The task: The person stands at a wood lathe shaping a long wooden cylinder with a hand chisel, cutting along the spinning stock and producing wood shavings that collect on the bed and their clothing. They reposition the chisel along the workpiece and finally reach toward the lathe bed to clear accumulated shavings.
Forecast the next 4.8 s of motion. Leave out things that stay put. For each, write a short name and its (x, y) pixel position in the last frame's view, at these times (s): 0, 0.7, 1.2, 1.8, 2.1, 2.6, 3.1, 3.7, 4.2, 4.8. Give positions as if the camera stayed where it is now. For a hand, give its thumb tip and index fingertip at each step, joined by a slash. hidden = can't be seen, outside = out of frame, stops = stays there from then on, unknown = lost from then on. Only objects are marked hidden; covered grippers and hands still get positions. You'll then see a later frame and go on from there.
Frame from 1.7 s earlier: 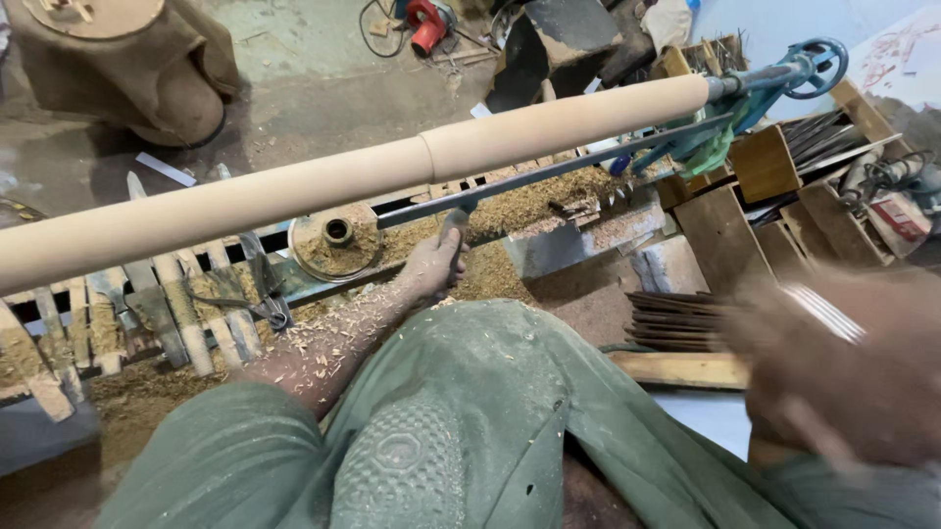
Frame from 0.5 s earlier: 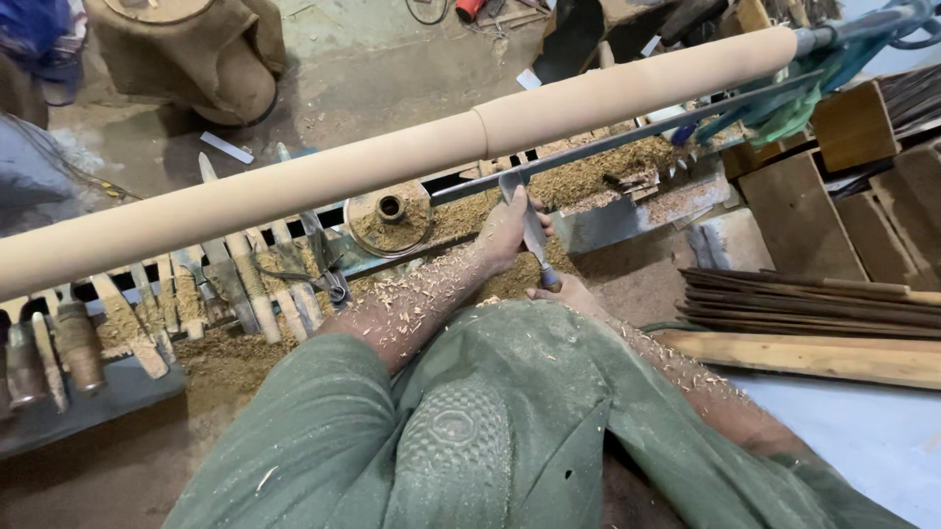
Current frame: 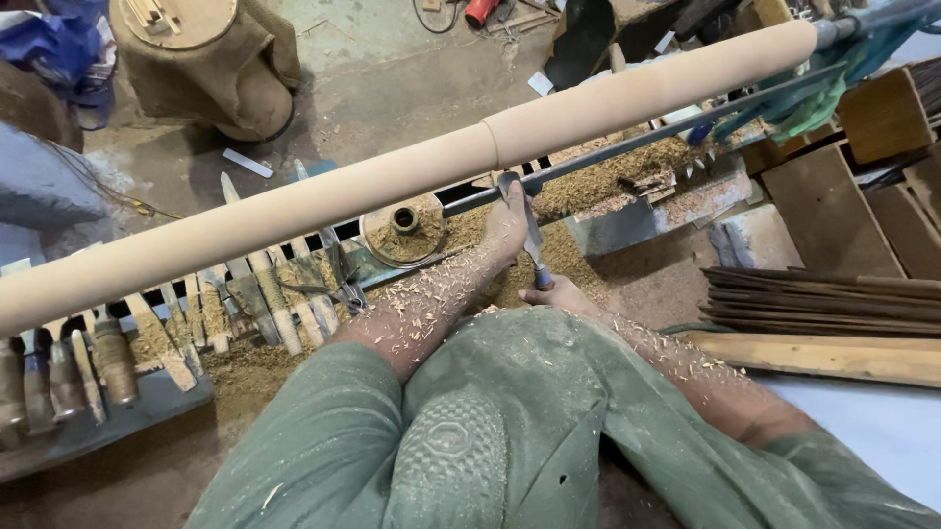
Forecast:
flat turning chisel with blue collar: (534, 247) (531, 254) (529, 255) (537, 264) (537, 268) (539, 269) (539, 264) (544, 254) (549, 254) (559, 257)
left hand: (516, 184)/(531, 206) (512, 183)/(530, 217) (515, 183)/(530, 214) (523, 198)/(533, 234) (526, 206)/(541, 224) (527, 206)/(531, 221) (526, 200)/(539, 218) (526, 178)/(531, 184) (539, 193)/(549, 211) (550, 185)/(563, 207)
right hand: (519, 295)/(536, 303) (516, 299)/(530, 306) (514, 296)/(523, 308) (521, 305)/(537, 313) (523, 310)/(537, 318) (524, 307)/(536, 316) (527, 302)/(537, 310) (528, 293)/(538, 302) (535, 293)/(538, 299) (543, 293)/(554, 303)

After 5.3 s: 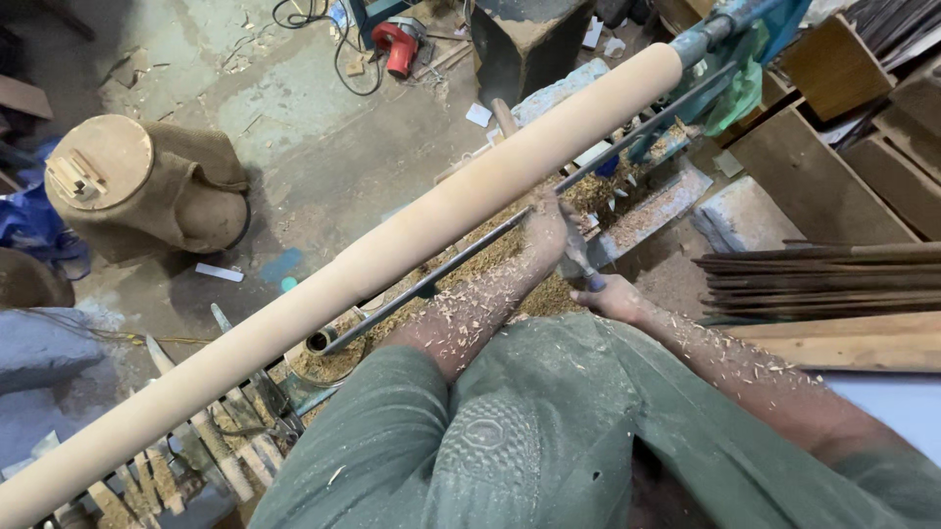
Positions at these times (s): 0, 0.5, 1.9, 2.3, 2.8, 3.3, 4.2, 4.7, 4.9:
flat turning chisel with blue collar: (579, 257) (586, 246) (550, 263) (552, 262) (545, 264) (528, 271) (513, 283) (511, 288) (516, 290)
left hand: (551, 188)/(573, 205) (553, 179)/(582, 185) (515, 196)/(532, 208) (514, 198)/(542, 219) (511, 200)/(538, 222) (493, 212)/(525, 222) (479, 222)/(512, 242) stops
right hand: (573, 297)/(588, 302) (583, 292)/(597, 297) (552, 308)/(572, 311) (551, 308)/(572, 312) (541, 312)/(569, 314) (530, 323)/(551, 326) (513, 332)/(533, 336) (504, 332)/(521, 336) (510, 332)/(525, 338)

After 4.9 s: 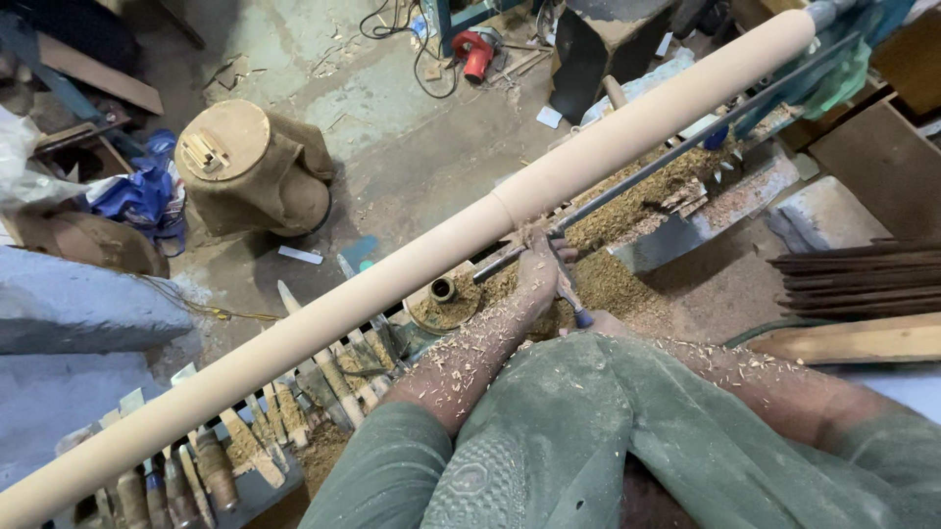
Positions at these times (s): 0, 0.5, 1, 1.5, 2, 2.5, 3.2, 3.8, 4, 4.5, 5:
flat turning chisel with blue collar: (568, 292) (577, 301) (583, 305) (592, 299) (595, 285) (598, 277) (607, 275) (621, 271) (626, 267) (645, 248) (624, 259)
left hand: (535, 226)/(567, 242) (550, 241)/(572, 247) (551, 237)/(570, 242) (559, 229)/(581, 238) (566, 220)/(580, 221) (567, 208)/(591, 221) (580, 204)/(601, 216) (586, 199)/(620, 221) (593, 195)/(622, 214) (617, 178)/(634, 188) (590, 192)/(622, 211)
right hand: (560, 336)/(574, 343) (570, 345)/(587, 349) (572, 345)/(590, 350) (580, 339)/(594, 344) (584, 326)/(602, 333) (589, 321)/(602, 328) (596, 316)/(610, 322) (611, 313)/(634, 322) (617, 307)/(635, 312) (637, 292)/(655, 301) (622, 303)/(636, 307)

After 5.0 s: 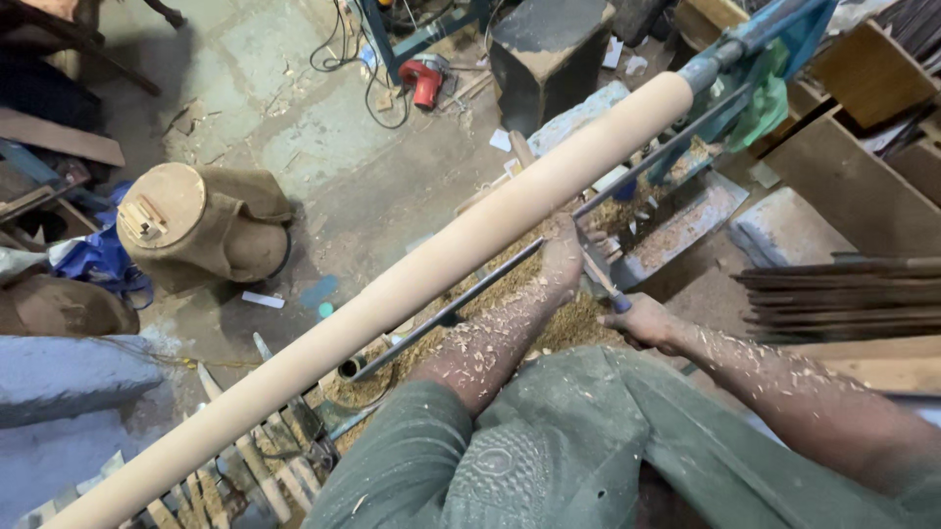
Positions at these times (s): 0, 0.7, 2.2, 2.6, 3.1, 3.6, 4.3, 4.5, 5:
flat turning chisel with blue collar: (600, 276) (561, 295) (553, 297) (550, 299) (543, 304) (540, 303) (529, 305) (531, 307) (539, 313)
left hand: (561, 211)/(597, 226) (521, 238)/(553, 243) (511, 239)/(542, 245) (507, 240)/(539, 251) (502, 245)/(533, 252) (496, 247)/(528, 254) (486, 248)/(525, 252) (486, 251)/(527, 257) (496, 254)/(531, 260)
right hand: (601, 321)/(615, 324) (565, 342)/(593, 342) (556, 346)/(580, 350) (553, 349)/(574, 355) (545, 354)/(565, 357) (543, 351)/(564, 354) (529, 352)/(553, 356) (530, 354)/(552, 359) (537, 356)/(555, 363)

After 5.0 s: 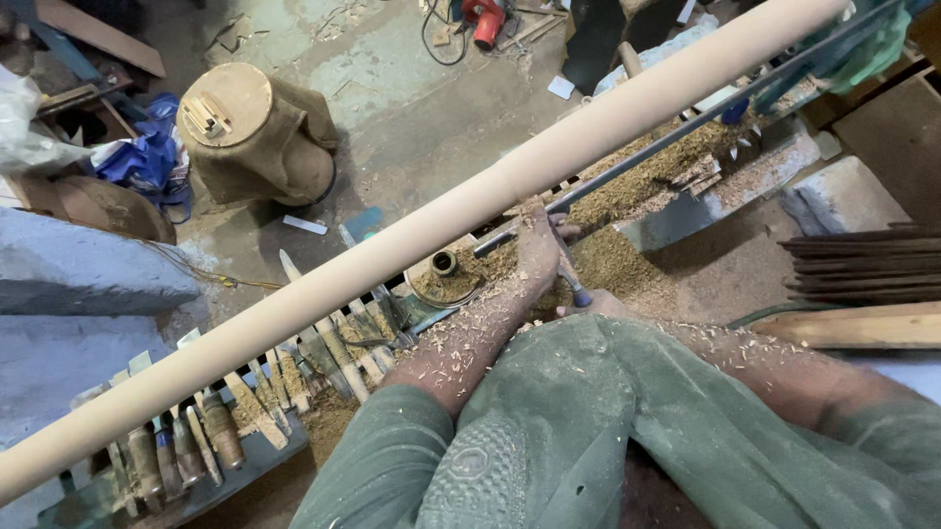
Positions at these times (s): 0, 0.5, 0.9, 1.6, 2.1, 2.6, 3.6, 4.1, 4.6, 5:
flat turning chisel with blue collar: (568, 270) (580, 269) (585, 267) (590, 272) (590, 268) (618, 251) (575, 254) (575, 249) (562, 261) (548, 268)
left hand: (534, 206)/(565, 217) (553, 204)/(578, 218) (552, 202)/(582, 218) (554, 207)/(583, 221) (550, 204)/(570, 211) (571, 215)/(592, 237) (541, 196)/(574, 216) (540, 184)/(579, 210) (528, 191)/(567, 217) (512, 201)/(553, 227)
right hand: (560, 315)/(577, 323) (570, 311)/(584, 321) (576, 310)/(591, 320) (583, 316)/(598, 323) (586, 312)/(603, 317) (650, 284)/(660, 286) (571, 303)/(589, 307) (569, 295)/(589, 301) (555, 306)/(577, 311) (542, 313)/(561, 317)

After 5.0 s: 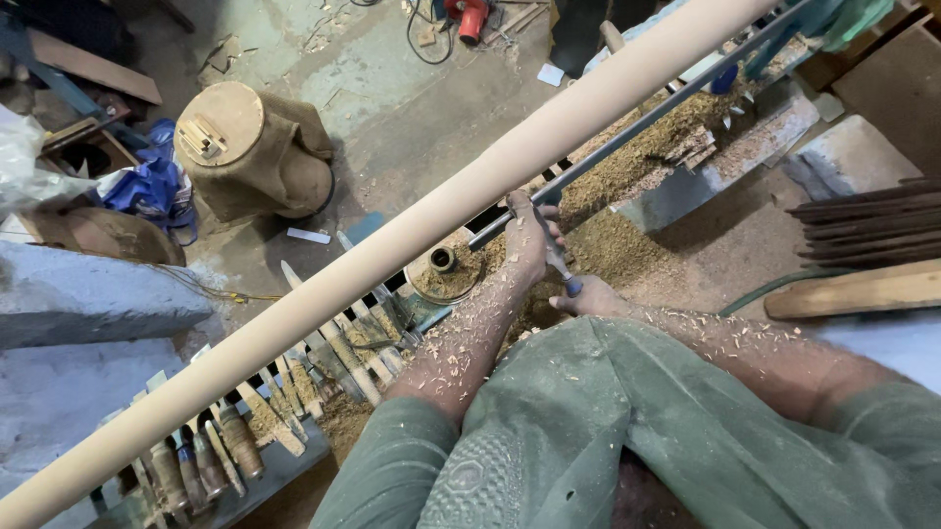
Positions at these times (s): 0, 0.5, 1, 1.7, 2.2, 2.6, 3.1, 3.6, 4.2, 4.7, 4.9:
flat turning chisel with blue collar: (554, 257) (545, 263) (562, 262) (594, 250) (606, 239) (593, 245) (579, 251) (586, 244) (616, 227) (605, 230) (603, 234)
left hand: (512, 192)/(555, 214) (500, 203)/(545, 222) (520, 200)/(559, 218) (554, 182)/(590, 203) (571, 169)/(606, 189) (554, 177)/(590, 198) (537, 183)/(572, 205) (541, 181)/(576, 199) (591, 192)/(610, 215) (565, 172)/(605, 191) (560, 172)/(601, 194)
right hand: (552, 303)/(572, 305) (545, 309)/(568, 310) (559, 304)/(582, 311) (587, 289)/(608, 298) (598, 279)/(618, 289) (588, 288)/(607, 296) (574, 294)/(594, 299) (590, 292)/(609, 293) (631, 271)/(646, 263) (603, 278)/(621, 278) (601, 279)/(622, 282)

